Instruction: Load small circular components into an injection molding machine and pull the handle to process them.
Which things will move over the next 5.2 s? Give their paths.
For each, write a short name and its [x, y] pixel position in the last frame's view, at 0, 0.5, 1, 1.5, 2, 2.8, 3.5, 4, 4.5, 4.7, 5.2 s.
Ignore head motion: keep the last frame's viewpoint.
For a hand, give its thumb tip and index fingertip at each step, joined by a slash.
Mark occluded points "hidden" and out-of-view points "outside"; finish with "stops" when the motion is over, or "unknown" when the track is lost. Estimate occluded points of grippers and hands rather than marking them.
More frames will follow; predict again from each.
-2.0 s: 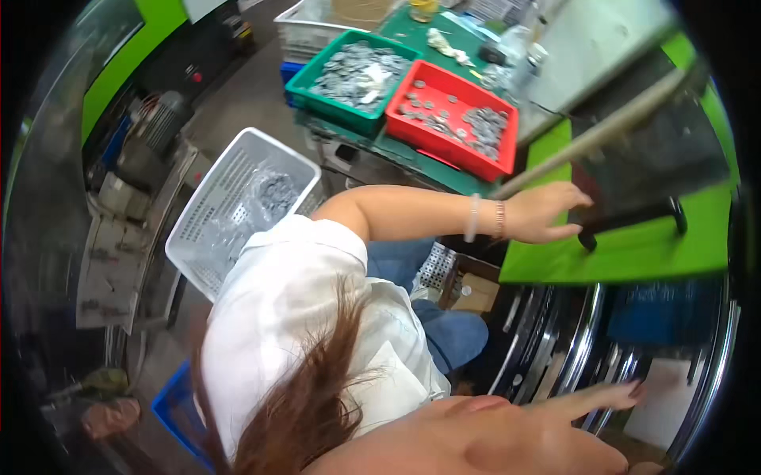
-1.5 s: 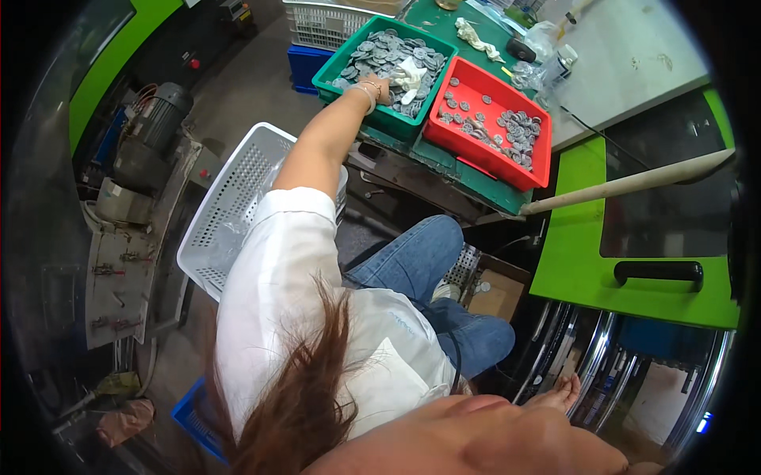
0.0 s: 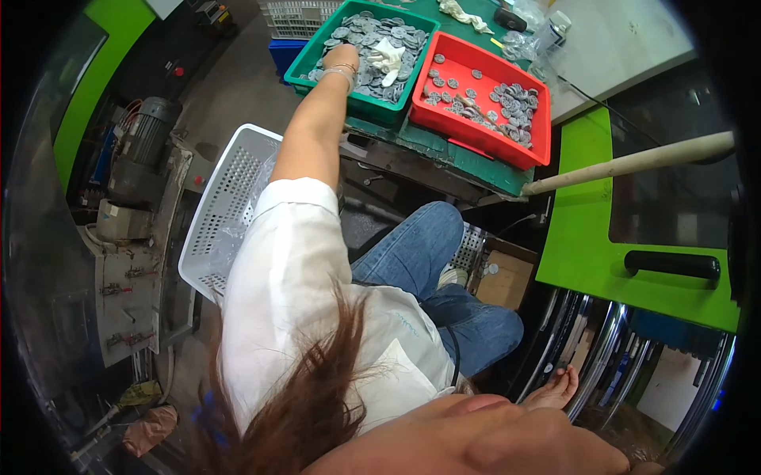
small grey metal disc: hidden [581, 271] [587, 364] [658, 348] [659, 326] [660, 324] [659, 324] [660, 327] hidden hidden hidden
small grey metal disc: hidden hidden [558, 363] [540, 317] [529, 300] [523, 291] [512, 279] [517, 284] [561, 325] [619, 341] [625, 354]
left hand: [353, 53]/[349, 57] [569, 270]/[565, 265] [585, 353]/[576, 363] [558, 312]/[554, 318] [545, 292]/[543, 297] [541, 283]/[538, 289] [530, 270]/[529, 275] [534, 274]/[532, 280] [562, 326]/[573, 316] [615, 344]/[632, 325] [626, 347]/[631, 337]
right hand: [567, 376]/[572, 369] [588, 302]/[595, 280] [576, 376]/[601, 364] [658, 349]/[663, 348] [657, 328]/[663, 328] [660, 322]/[660, 323] [660, 327]/[660, 325] [661, 328]/[662, 326] [663, 351]/[670, 347] [633, 357]/[640, 344] [630, 366]/[631, 351]

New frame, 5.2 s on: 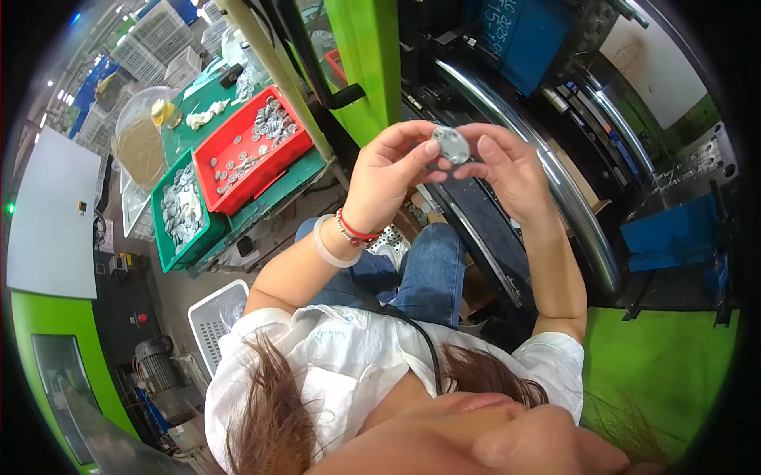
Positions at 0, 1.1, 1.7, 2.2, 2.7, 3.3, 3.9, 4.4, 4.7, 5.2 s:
small grey metal disc: [451, 145] [586, 74] [583, 68] stops
left hand: [431, 143]/[435, 128] [308, 19]/[309, 16] [293, 27]/[299, 18] [295, 32]/[298, 19] [299, 30]/[298, 18] stops
right hand: [474, 143]/[459, 132] [583, 74]/[591, 71] [581, 70]/[588, 63] [578, 65]/[585, 60] stops

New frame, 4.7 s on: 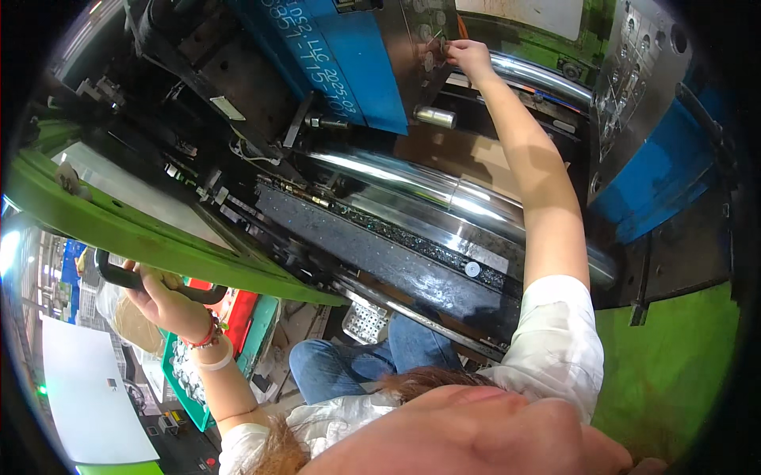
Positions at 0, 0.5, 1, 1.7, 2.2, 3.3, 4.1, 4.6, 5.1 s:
small grey metal disc: [446, 49] [446, 46] [446, 49] [444, 46] [460, 41] [247, 314] [467, 56] [456, 46] [448, 44]
left hand: [149, 265]/[141, 254] [145, 267]/[137, 257] [148, 264]/[142, 253] [148, 266]/[138, 255] [149, 265]/[141, 254] [254, 339]/[228, 335] [152, 250]/[153, 252] [144, 260]/[150, 259] [144, 265]/[147, 258]
right hand: [444, 47]/[446, 47] [447, 47]/[447, 43] [446, 47]/[446, 44] [445, 48]/[447, 43] [465, 41]/[460, 41] [258, 332]/[245, 268] [461, 56]/[472, 51] [451, 50]/[457, 41] [444, 47]/[450, 38]

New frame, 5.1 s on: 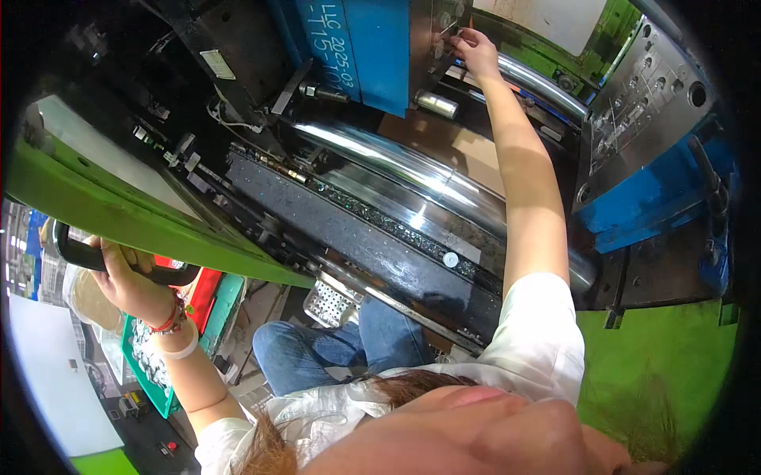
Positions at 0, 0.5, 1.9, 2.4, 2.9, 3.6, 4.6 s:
blue and yellow mallet: hidden hidden [507, 469] [492, 456] [475, 469] [534, 63] [513, 41]
left hand: [108, 237]/[111, 228] [109, 237]/[115, 234] [126, 168]/[127, 163] [173, 151]/[171, 146] [138, 176]/[140, 173] [126, 218]/[128, 221] [118, 226]/[123, 227]
right hand: [453, 38]/[460, 31] [453, 40]/[454, 35] [450, 388]/[452, 380] [470, 431]/[475, 434] [462, 430]/[473, 424] [530, 31]/[517, 34] [494, 9]/[486, 16]

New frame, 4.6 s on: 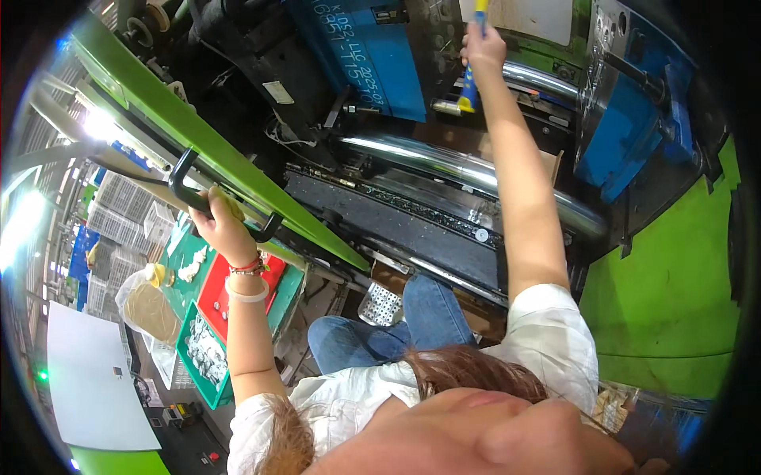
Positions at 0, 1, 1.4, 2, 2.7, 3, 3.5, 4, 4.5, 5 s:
blue and yellow mallet: [476, 45] [478, 49] [485, 35] [472, 37] [480, 33] [475, 36] [499, 46] [479, 66] [457, 77] [489, 56]
right hand: [469, 24]/[466, 31] [472, 26]/[473, 31] [476, 15]/[477, 20] [458, 25]/[462, 27] [464, 22]/[471, 25] [457, 23]/[465, 24] [496, 33]/[505, 38] [467, 57]/[479, 58] [447, 66]/[457, 61] [479, 44]/[493, 48]

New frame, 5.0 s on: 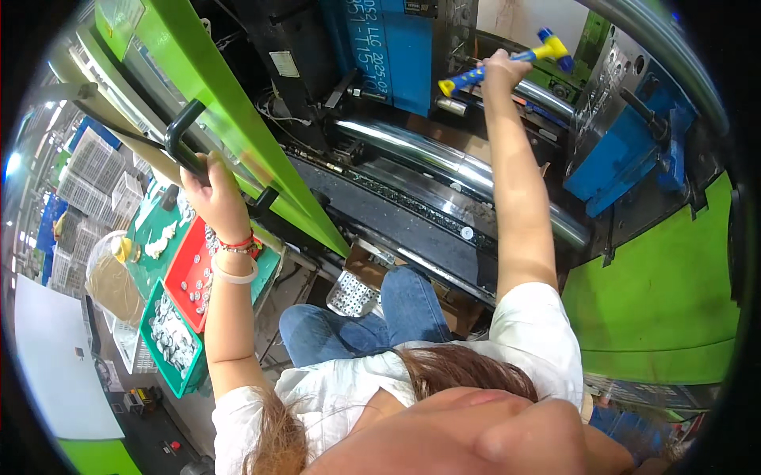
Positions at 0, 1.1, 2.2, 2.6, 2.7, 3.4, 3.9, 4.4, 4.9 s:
blue and yellow mallet: [507, 65] [519, 58] [504, 64] [505, 77] [493, 76] [499, 71] [473, 76] [498, 70] [488, 86]
right hand: [492, 52]/[504, 58] [507, 44]/[511, 48] [490, 51]/[500, 56] [500, 65]/[510, 73] [494, 65]/[506, 72] [490, 61]/[503, 64] [465, 68]/[475, 63] [491, 55]/[501, 52] [484, 73]/[518, 84]

